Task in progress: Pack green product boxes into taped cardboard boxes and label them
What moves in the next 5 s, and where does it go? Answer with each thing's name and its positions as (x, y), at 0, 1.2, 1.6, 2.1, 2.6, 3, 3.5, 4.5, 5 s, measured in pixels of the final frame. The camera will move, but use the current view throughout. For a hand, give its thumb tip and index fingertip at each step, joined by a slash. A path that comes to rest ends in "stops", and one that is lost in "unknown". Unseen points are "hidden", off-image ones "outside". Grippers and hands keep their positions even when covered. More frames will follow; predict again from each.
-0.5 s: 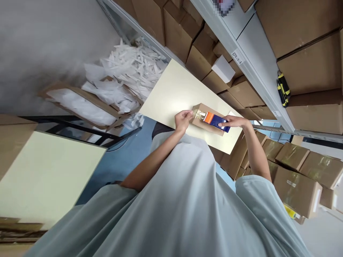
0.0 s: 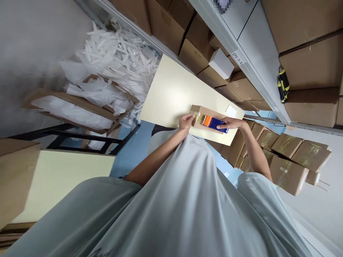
small brown cardboard box: (206, 119) (212, 121) (211, 121) (213, 122) (227, 130) (227, 130) (216, 123) (214, 115) (203, 114)
orange and blue tape dispenser: (215, 124) (241, 130) (233, 129) (231, 126) (267, 76) (265, 62) (265, 65) stops
left hand: (196, 113)/(194, 115) (192, 126)/(201, 106) (193, 128)/(201, 105) (199, 132)/(202, 107) (254, 107)/(271, 91) (239, 110)/(245, 95) (201, 121)/(192, 112) (191, 116)/(191, 110) (180, 108)/(180, 99)
right hand: (216, 130)/(221, 130) (239, 134)/(243, 134) (229, 133)/(232, 134) (231, 129)/(230, 128) (268, 92)/(266, 83) (265, 77)/(273, 61) (216, 127)/(222, 121) (220, 124)/(217, 122) (214, 123)/(210, 119)

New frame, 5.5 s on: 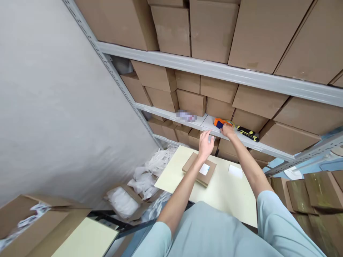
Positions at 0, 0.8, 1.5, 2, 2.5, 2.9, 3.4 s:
orange and blue tape dispenser: (222, 124) (219, 167) (220, 176) (225, 181) (225, 190) stops
left hand: (212, 136)/(213, 130) (216, 177)/(214, 173) (216, 171)/(214, 168) (208, 177)/(206, 178) (203, 188)/(202, 189) (203, 180)/(203, 182) (206, 173)/(205, 174)
right hand: (221, 129)/(225, 125) (217, 175)/(216, 170) (219, 188)/(218, 181) (226, 192)/(227, 189) (225, 197)/(228, 195) (223, 195)/(226, 193) (224, 197)/(226, 197)

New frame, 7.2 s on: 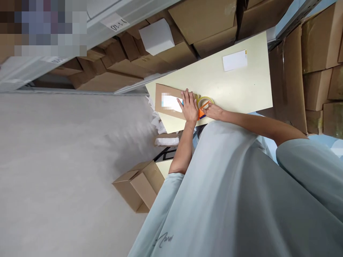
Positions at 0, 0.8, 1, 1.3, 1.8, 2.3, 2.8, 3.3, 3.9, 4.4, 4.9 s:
small brown cardboard box: (174, 101) (181, 100) (180, 104) (179, 104) (178, 104) (177, 106) (175, 110) (175, 110) (176, 104) (177, 104) (180, 107)
orange and blue tape dispenser: (204, 108) (213, 83) (213, 94) (219, 91) (211, 96) (218, 78) outside outside stops
left hand: (195, 99)/(192, 91) (202, 107)/(202, 102) (203, 114)/(201, 114) (202, 112)/(202, 114) (202, 111)/(202, 112) (202, 111)/(202, 111) (167, 23)/outside (186, 87)/(177, 71) (191, 106)/(187, 101) (190, 108)/(187, 100) (173, 81)/(171, 80)
right hand: (207, 113)/(201, 111) (218, 87)/(216, 86) (219, 96)/(216, 95) (225, 93)/(222, 93) (213, 104)/(212, 100) (216, 89)/(219, 79) outside outside (200, 114)/(199, 109) (196, 101)/(196, 101) (201, 106)/(195, 112)

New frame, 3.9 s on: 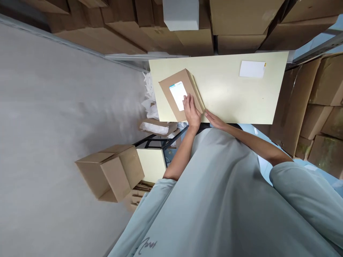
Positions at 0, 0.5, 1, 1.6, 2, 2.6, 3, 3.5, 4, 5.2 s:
small brown cardboard box: (181, 95) (181, 96) (184, 100) (225, 100) (225, 97) (213, 90) (209, 93) (204, 92) stops
left hand: (196, 103)/(193, 96) (194, 104)/(193, 95) (185, 70)/(183, 69) (212, 103)/(206, 108) (211, 97)/(207, 108) (196, 108)/(195, 98) (195, 99)/(187, 82) (243, 72)/(239, 68) (240, 72)/(234, 69) (245, 68)/(249, 67)
right hand: (203, 113)/(202, 108) (202, 98)/(201, 98) (205, 105)/(197, 109) (245, 94)/(245, 96) (249, 89)/(243, 94) (233, 105)/(231, 94) (245, 94)/(243, 87) (254, 77)/(255, 76) (254, 75)/(253, 75) (258, 64)/(256, 65)

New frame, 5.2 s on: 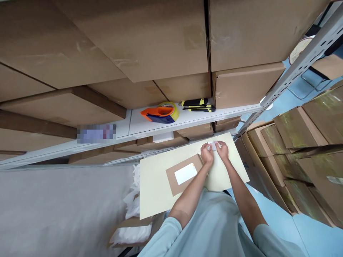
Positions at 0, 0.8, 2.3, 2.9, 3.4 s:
white adhesive label with yellow corner mark: (214, 146) (226, 143) (173, 188) (168, 219) (171, 228)
left hand: (210, 146)/(212, 145) (216, 150)/(220, 142) (173, 199)/(183, 193) (176, 235)/(182, 219) (180, 239)/(183, 227)
right hand: (216, 142)/(216, 142) (231, 139)/(230, 140) (179, 201)/(177, 189) (180, 225)/(174, 207) (183, 229)/(175, 207)

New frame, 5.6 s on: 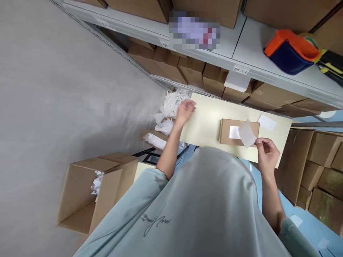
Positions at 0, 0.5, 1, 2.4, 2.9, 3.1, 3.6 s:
white adhesive label with yellow corner mark: (247, 134) (248, 138) (254, 156) (240, 130) stops
left hand: (197, 102)/(195, 105) (247, 144)/(238, 143) (251, 160)/(243, 157) (230, 129)/(228, 130) (230, 130)/(228, 131) (229, 130)/(229, 131) (233, 132)/(229, 131)
right hand: (258, 140)/(256, 142) (240, 156)/(237, 157) (264, 150)/(259, 149) (249, 130)/(250, 131) (248, 129)/(250, 131) (249, 129)/(249, 132) (246, 132)/(249, 132)

